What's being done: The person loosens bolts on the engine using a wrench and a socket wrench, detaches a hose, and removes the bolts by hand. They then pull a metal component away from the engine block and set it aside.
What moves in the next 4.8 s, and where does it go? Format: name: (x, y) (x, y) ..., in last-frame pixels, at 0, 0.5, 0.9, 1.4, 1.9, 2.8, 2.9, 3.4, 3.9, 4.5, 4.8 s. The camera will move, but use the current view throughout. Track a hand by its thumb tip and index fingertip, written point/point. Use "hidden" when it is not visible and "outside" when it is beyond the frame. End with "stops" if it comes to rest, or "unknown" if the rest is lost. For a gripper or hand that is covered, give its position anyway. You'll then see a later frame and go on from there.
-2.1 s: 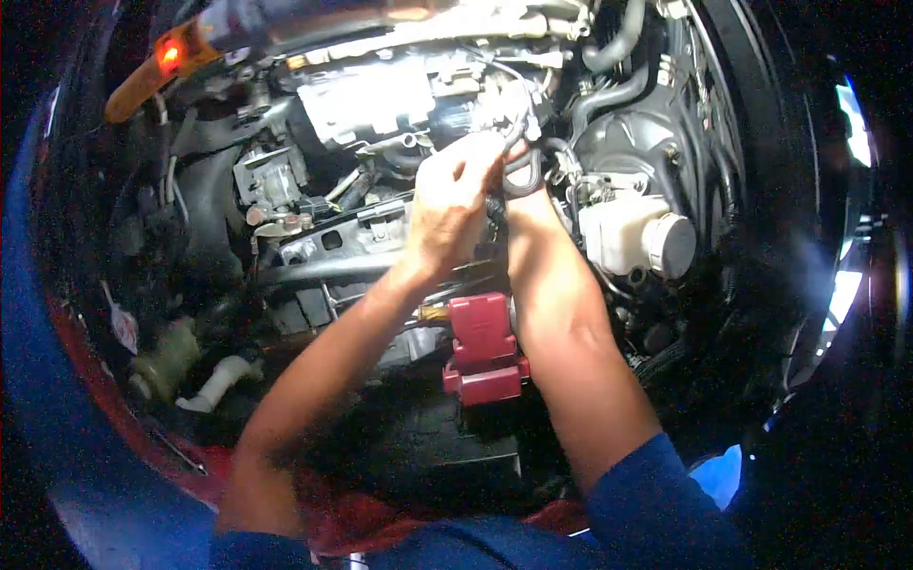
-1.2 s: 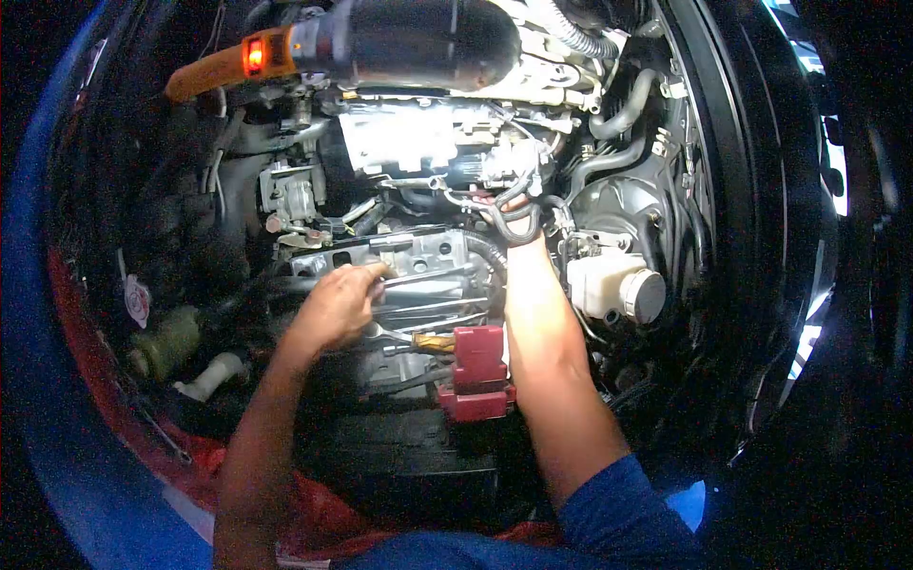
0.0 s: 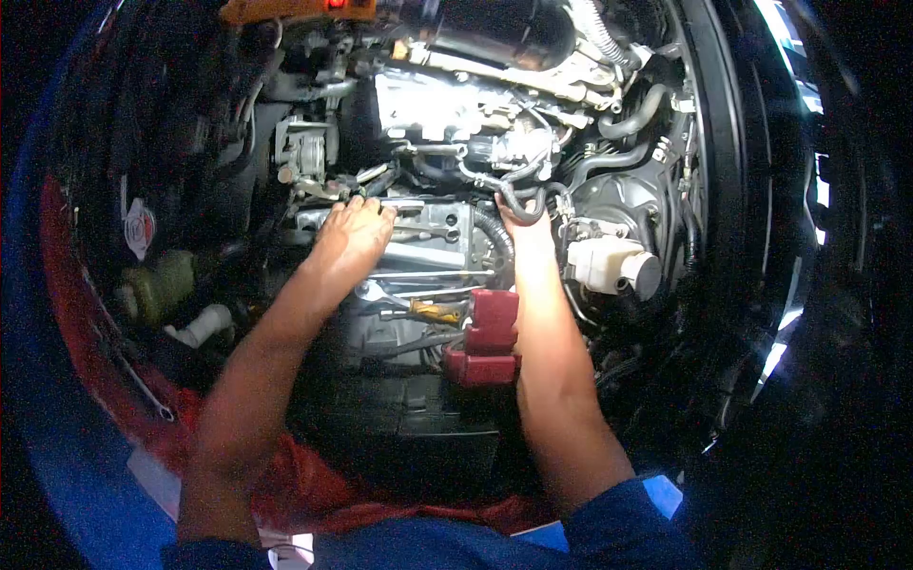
left hand: (380, 227)/(384, 216) (375, 235)/(376, 227) (428, 211)/(424, 198) (452, 180)/(436, 174) (436, 188)/(431, 183) (448, 190)/(437, 185) (447, 188)/(435, 185) (441, 186)/(429, 192) (447, 181)/(445, 179) (446, 178)/(446, 174) (450, 183)/(444, 183)
right hand: (536, 187)/(524, 176) (523, 194)/(513, 188) (524, 191)/(511, 187) (516, 165)/(491, 161) (515, 156)/(496, 146) (510, 163)/(491, 151) (510, 163)/(489, 151) (511, 166)/(489, 152) (524, 175)/(500, 176) (543, 188)/(526, 174) (544, 187)/(528, 174)

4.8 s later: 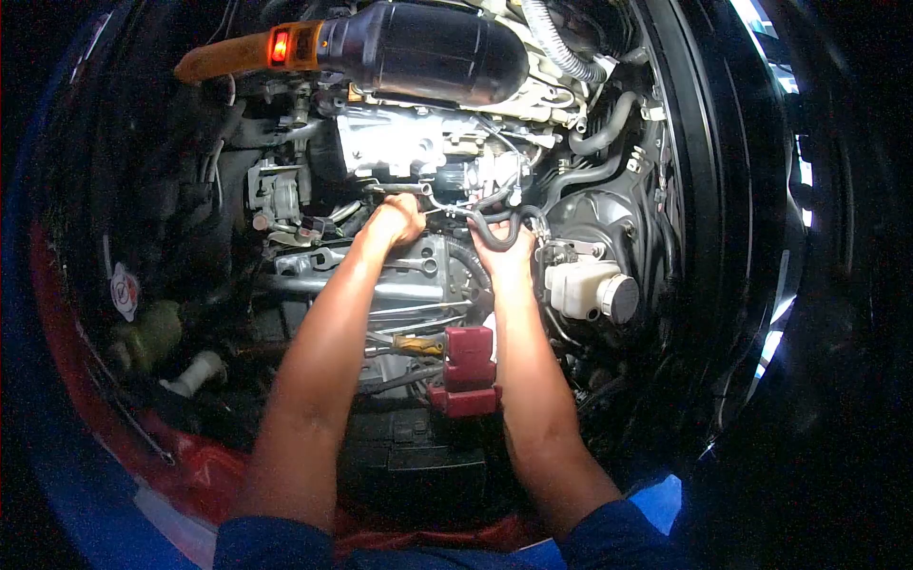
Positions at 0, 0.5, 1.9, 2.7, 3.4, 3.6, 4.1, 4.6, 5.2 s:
left hand: (423, 215)/(417, 215) (434, 218)/(431, 215) (442, 216)/(421, 213) (442, 219)/(445, 217) (482, 223)/(494, 215) (474, 220)/(493, 220) (456, 221)/(472, 223) (455, 218)/(469, 216) (469, 240)/(452, 226)
right hand: (518, 211)/(500, 199) (519, 216)/(505, 201) (523, 213)/(506, 199) (528, 221)/(510, 204) stops

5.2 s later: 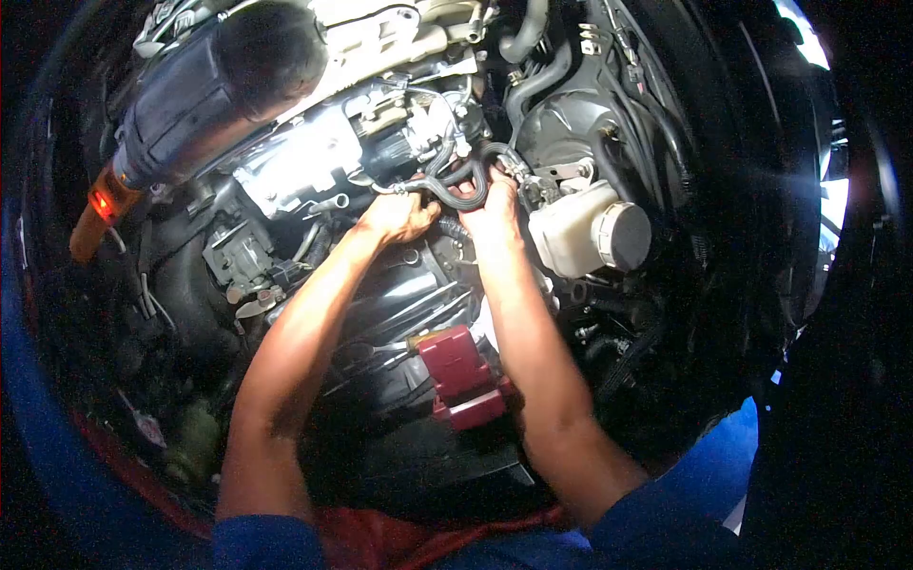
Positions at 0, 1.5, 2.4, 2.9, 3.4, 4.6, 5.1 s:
yellow-handled ratchet wrench: (399, 346) (399, 346) (406, 358) (375, 297) (347, 300) (533, 339) (524, 332)
left hand: (439, 210)/(418, 202) (386, 240)/(387, 230) (394, 362)/(392, 359) (374, 333)/(367, 320) (346, 370)/(364, 349) (320, 330)/(305, 322) (307, 327)/(283, 319)
right hand: (497, 160)/(475, 150) (488, 161)/(465, 155) (467, 362)/(458, 324) (480, 385)/(472, 342) (451, 418)/(459, 394) (501, 386)/(506, 361) (497, 382)/(503, 355)

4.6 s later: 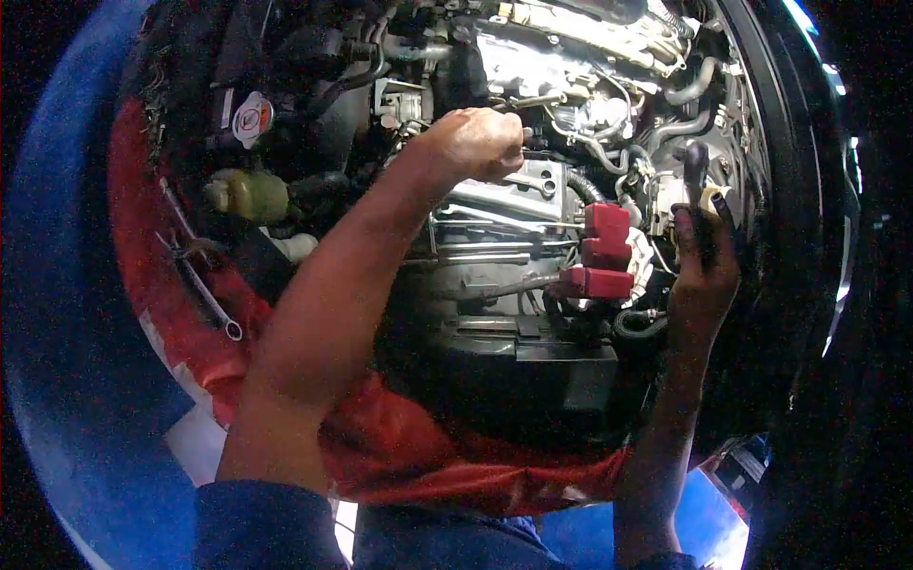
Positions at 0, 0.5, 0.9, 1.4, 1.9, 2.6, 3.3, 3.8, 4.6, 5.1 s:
yellow-handled ratchet wrench: (698, 202) (690, 200) (677, 190) (681, 209) (690, 235) (675, 218) (690, 240) (677, 257) (579, 301) (629, 253)
chrome deep socket: hidden hidden hidden hidden hidden (643, 159) (652, 189) (640, 203) (536, 162) (584, 217)
chrome socket extension bar: hidden hidden hidden (459, 259) hidden hidden (610, 149) (582, 142) (603, 176) (616, 201)
left hand: (509, 157)/(498, 146) (499, 150)/(469, 139) (492, 206)/(490, 198) (438, 269)/(434, 264) (612, 199)/(596, 192) (646, 176)/(640, 174) (607, 115)/(610, 157) (597, 116)/(604, 132) (547, 112)/(564, 131) (623, 140)/(639, 180)
right hand: (682, 216)/(682, 209) (677, 216)/(676, 209) (666, 214)/(668, 208) (668, 227)/(670, 216) (701, 228)/(705, 195) (682, 232)/(691, 183) (675, 222)/(687, 200) (653, 239)/(683, 213) (573, 287)/(582, 241) (613, 260)/(638, 218)

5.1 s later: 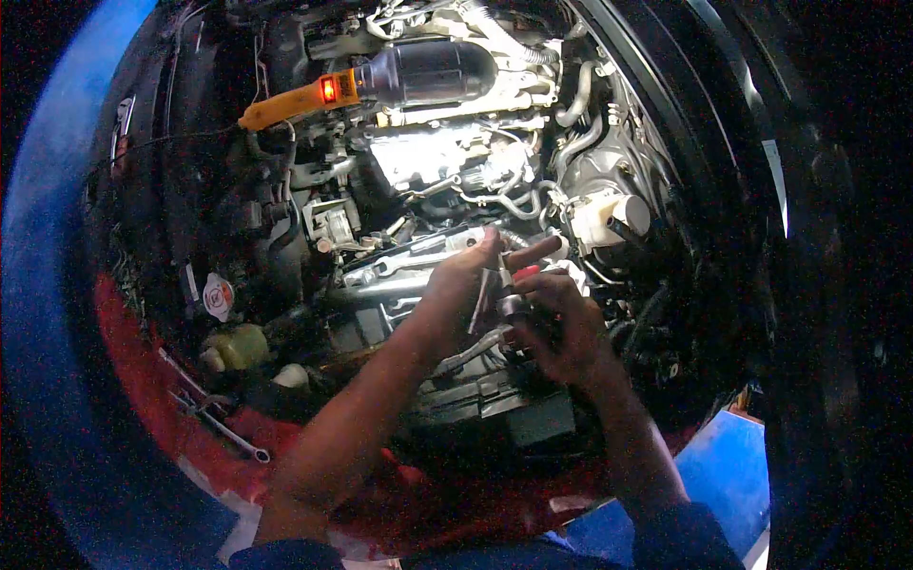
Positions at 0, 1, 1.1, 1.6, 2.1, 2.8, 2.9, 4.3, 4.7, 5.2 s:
yellow-handled ratchet wrench: (528, 316) (526, 352) (520, 352) (576, 322) (531, 340) (468, 259) (470, 250) (522, 196) (479, 194) (480, 252)
orange-handled work light: (374, 80) (374, 80) (374, 80) (374, 80) (374, 80) (377, 80) (380, 74) (543, 58) stops
chrome deep socket: (482, 302) (442, 266) (452, 265) (425, 268) (463, 232) (449, 172) (453, 166) (519, 136) (445, 124) (548, 148)
chrome socket extension bar: (504, 279) (479, 311) (476, 311) (449, 304) (493, 281) (478, 190) (481, 186) (532, 166) (465, 155) (554, 177)
left hand: (493, 228)/(523, 247) (419, 215)/(444, 232) (426, 216)/(451, 235) (403, 215)/(416, 244) (434, 194)/(454, 199) (308, 95)/(318, 57) (303, 88)/(317, 54) (509, 113)/(513, 80) (483, 212)/(463, 191) (470, 257)/(447, 249)
right hand: (515, 327)/(524, 287) (501, 360)/(495, 319) (499, 363)/(489, 322) (488, 363)/(466, 321) (508, 329)/(507, 289) (499, 188)/(495, 200) (502, 185)/(499, 198) (520, 200)/(535, 181) (478, 166)/(484, 173) (533, 207)/(544, 187)

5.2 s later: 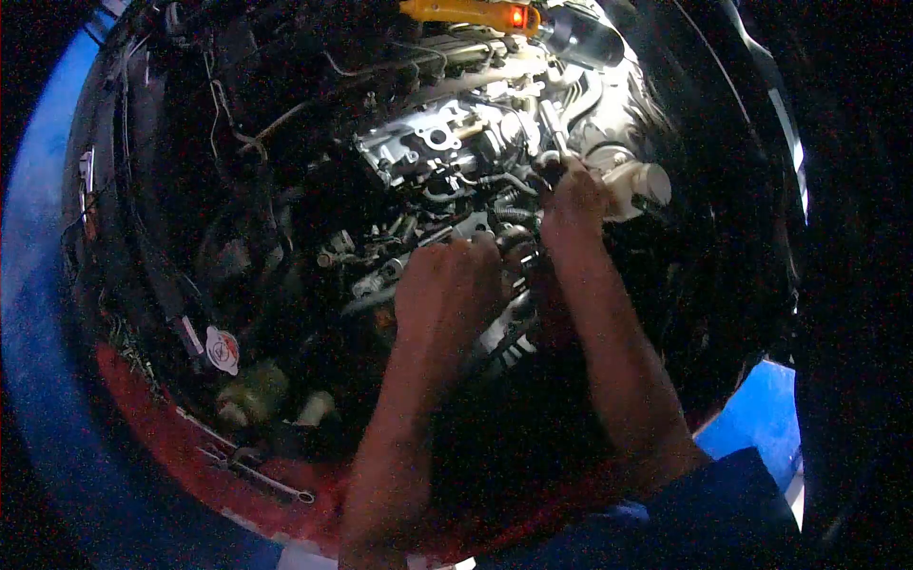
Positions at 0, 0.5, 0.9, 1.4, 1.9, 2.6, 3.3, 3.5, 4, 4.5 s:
yellow-handled ratchet wrench: (506, 256) (482, 252) (477, 253) (480, 259) (485, 245) (519, 268) (531, 273) (532, 268) (532, 248) (525, 205)
chrome deep socket: (552, 123) (542, 102) (534, 108) (530, 110) (542, 109) (546, 142) (559, 150) (544, 160) (516, 157) (554, 134)
chrome socket extension bar: (564, 152) hidden hidden hidden hidden (550, 206) (556, 208) (552, 214) (541, 203) (571, 167)
left hand: (498, 264)/(470, 258) (502, 260)/(471, 273) (506, 259)/(464, 279) (507, 264)/(466, 284) (504, 254)/(467, 252) (524, 302)/(499, 271) (527, 301)/(521, 262) (522, 300)/(517, 266) (517, 279)/(504, 244) (483, 240)/(467, 200)
right hand: (545, 188)/(554, 164) (545, 127)/(547, 120) (537, 109)/(539, 111) (523, 106)/(537, 109) (535, 115)/(544, 113) (560, 205)/(532, 209) (564, 213)/(538, 217) (557, 218)/(538, 227) (555, 225)/(548, 212) (551, 227)/(571, 182)

